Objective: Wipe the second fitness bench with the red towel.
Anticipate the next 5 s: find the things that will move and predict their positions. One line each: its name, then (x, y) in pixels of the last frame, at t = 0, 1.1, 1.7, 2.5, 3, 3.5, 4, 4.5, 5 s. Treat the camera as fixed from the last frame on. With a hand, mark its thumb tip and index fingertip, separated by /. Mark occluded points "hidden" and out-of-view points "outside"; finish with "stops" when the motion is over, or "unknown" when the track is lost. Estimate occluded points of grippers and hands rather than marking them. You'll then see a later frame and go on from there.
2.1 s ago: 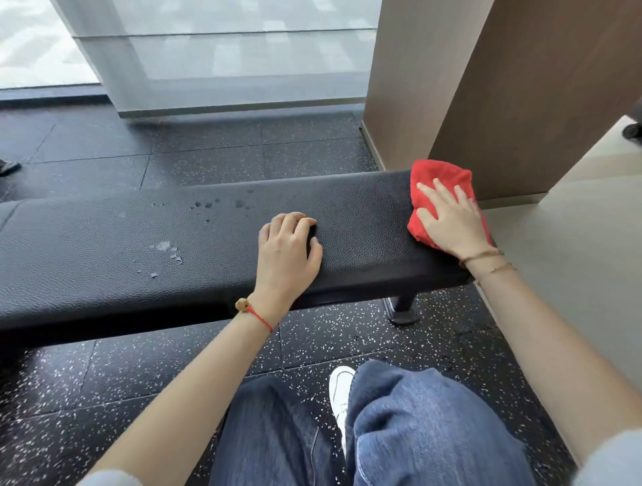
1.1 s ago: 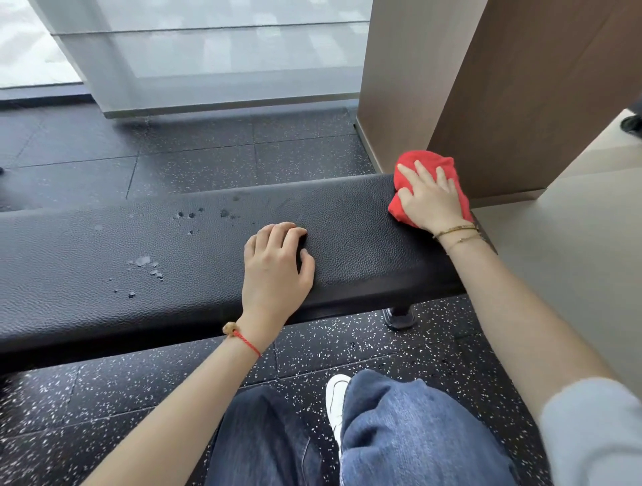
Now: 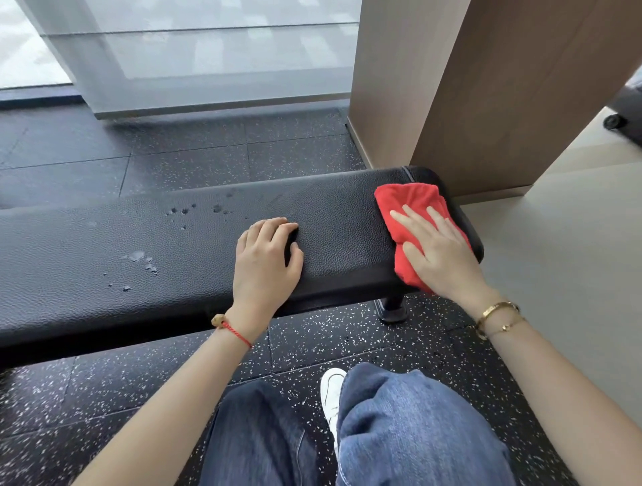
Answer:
red towel: (419, 230) (304, 228) (303, 221) (329, 244) (327, 230) (408, 213) (432, 195) (355, 220) (250, 224)
left hand: (291, 246)/(290, 229) (235, 257)/(234, 240) (235, 257)/(235, 240) (233, 258)/(234, 241) (234, 259)/(234, 242) (234, 260)/(233, 242) (234, 259)/(234, 242) (236, 259)/(235, 242) (103, 262)/(102, 240)
right hand: (408, 245)/(395, 216) (286, 248)/(266, 217) (279, 235)/(265, 204) (313, 262)/(293, 231) (307, 248)/(290, 217) (383, 222)/(378, 193) (414, 195)/(413, 174) (334, 232)/(317, 203) (232, 244)/(209, 216)

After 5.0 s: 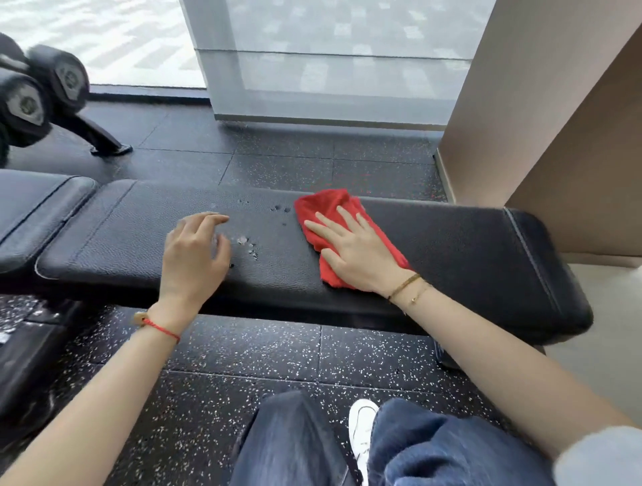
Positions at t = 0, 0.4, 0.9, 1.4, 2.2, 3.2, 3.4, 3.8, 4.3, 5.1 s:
red towel: (344, 235) (328, 209) (328, 223) (299, 222) (258, 206) (313, 251) (315, 246) (345, 263) (265, 248) (262, 245)
left hand: (219, 241)/(222, 222) (193, 240)/(197, 227) (191, 243)/(195, 228) (190, 243)/(195, 226) (165, 232)/(170, 212) (162, 237)/(169, 221) stops
right hand: (324, 250)/(310, 220) (304, 211)/(296, 188) (304, 230)/(298, 202) (280, 232)/(268, 204) (230, 211)/(227, 186) (291, 257)/(295, 224) (285, 246)/(295, 217) (324, 267)/(330, 235) (243, 261)/(238, 229) (244, 260)/(235, 229)

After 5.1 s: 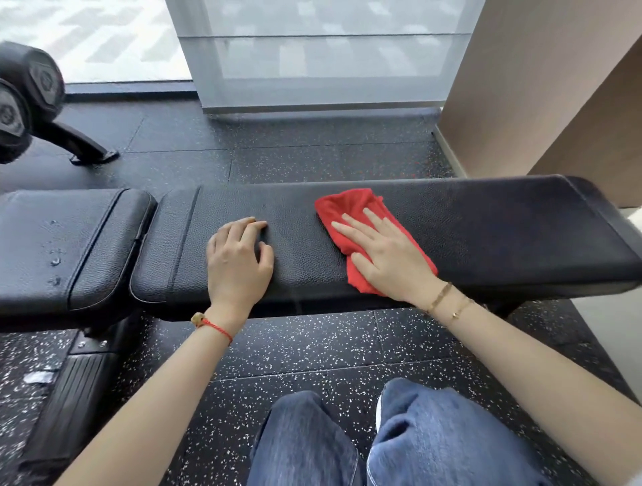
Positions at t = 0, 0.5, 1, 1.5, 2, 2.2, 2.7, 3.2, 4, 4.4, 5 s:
red towel: (370, 238) (339, 215) (401, 204) (358, 223) (308, 219) (331, 201) (379, 228) (401, 241) (505, 240) (523, 243) (559, 205)
left hand: (261, 245)/(260, 226) (262, 246)/(260, 227) (262, 245)/(260, 226) (260, 244)/(259, 227) (259, 245)/(257, 227) (260, 245)/(258, 227) (259, 246)/(258, 233) (259, 248)/(258, 236) (372, 236)/(377, 218) (423, 235)/(424, 220) (430, 238)/(427, 224)
right hand: (354, 256)/(336, 226) (317, 227)/(305, 198) (377, 207)/(373, 181) (343, 232)/(328, 204) (302, 235)/(276, 213) (315, 207)/(300, 184) (360, 237)/(350, 206) (384, 251)/(374, 219) (483, 241)/(483, 214) (501, 245)/(500, 216) (534, 198)/(534, 180)

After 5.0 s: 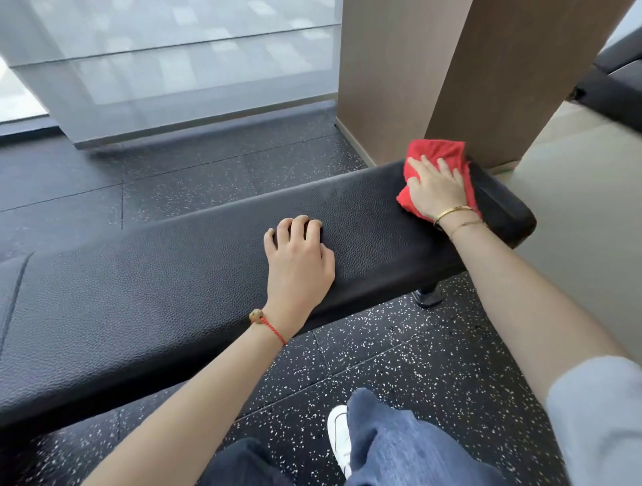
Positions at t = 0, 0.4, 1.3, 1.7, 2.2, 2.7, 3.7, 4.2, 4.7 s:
red towel: (437, 180) (436, 203) (405, 196) (288, 220) (294, 243) (214, 291) (196, 239) (307, 236) (346, 250)
left hand: (318, 247)/(315, 231) (318, 247)/(315, 231) (303, 253)/(305, 237) (138, 296)/(140, 273) (64, 331)/(65, 309) (59, 333)/(63, 308) (60, 332)/(64, 308) (61, 333)/(63, 307) (220, 281)/(224, 259)
right hand: (414, 178)/(412, 160) (417, 209)/(411, 182) (384, 201)/(376, 176) (264, 232)/(247, 207) (275, 254)/(256, 224) (202, 314)/(167, 284) (157, 256)/(151, 222) (280, 247)/(271, 213) (328, 262)/(315, 227)

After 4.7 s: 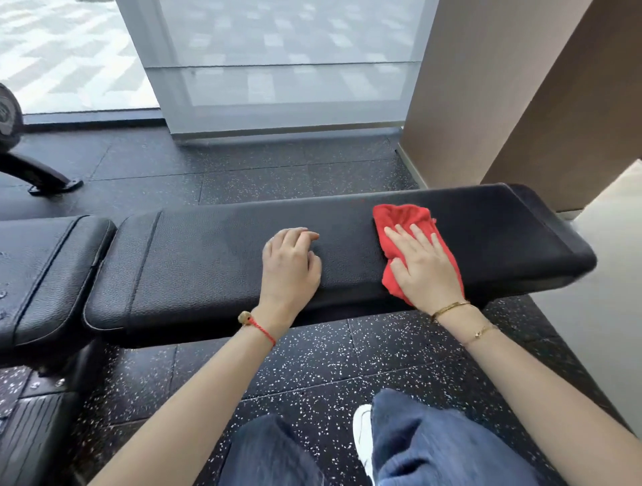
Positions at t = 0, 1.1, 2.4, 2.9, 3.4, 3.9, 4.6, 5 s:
red towel: (414, 252) (397, 216) (205, 233) (170, 237) (51, 252) (59, 254) (59, 232) outside
left hand: (307, 256)/(312, 239) (320, 258)/(321, 242) (148, 278)/(150, 262) (26, 284)/(32, 265) outside outside outside outside
right hand: (396, 258)/(389, 227) (377, 217)/(366, 196) (178, 243)/(164, 223) (147, 247)/(123, 229) (29, 269)/outside (37, 276)/(7, 253) (27, 248)/(6, 227) outside

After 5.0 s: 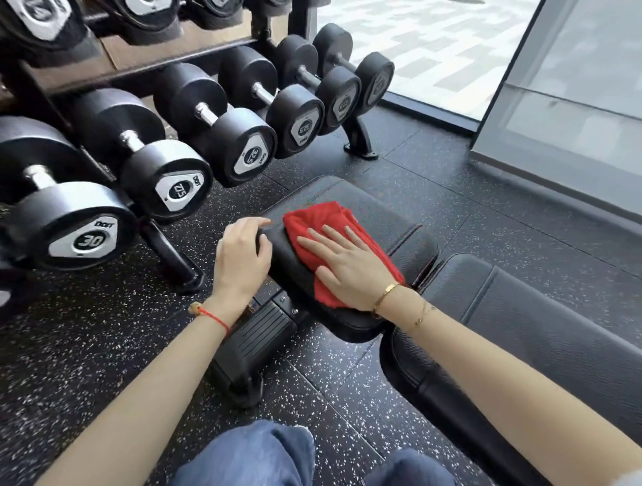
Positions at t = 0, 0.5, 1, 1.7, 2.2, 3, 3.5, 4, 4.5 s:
red towel: (336, 253) (304, 225) (355, 223) (396, 251) (426, 251) (489, 312) (563, 347) outside (640, 466)
left hand: (261, 237)/(267, 222) (259, 243)/(264, 230) (287, 243)/(286, 228) (319, 240)/(321, 223) (320, 239)/(322, 224) (408, 286)/(417, 269) (413, 292)/(418, 273) (500, 344)/(507, 323) (502, 348)/(505, 323)
right hand: (318, 266)/(301, 235) (283, 235)/(268, 209) (328, 230)/(322, 203) (370, 258)/(364, 225) (395, 246)/(402, 216) (454, 312)/(457, 274) (517, 328)/(531, 293) (631, 424)/outside (583, 454)/(580, 393)

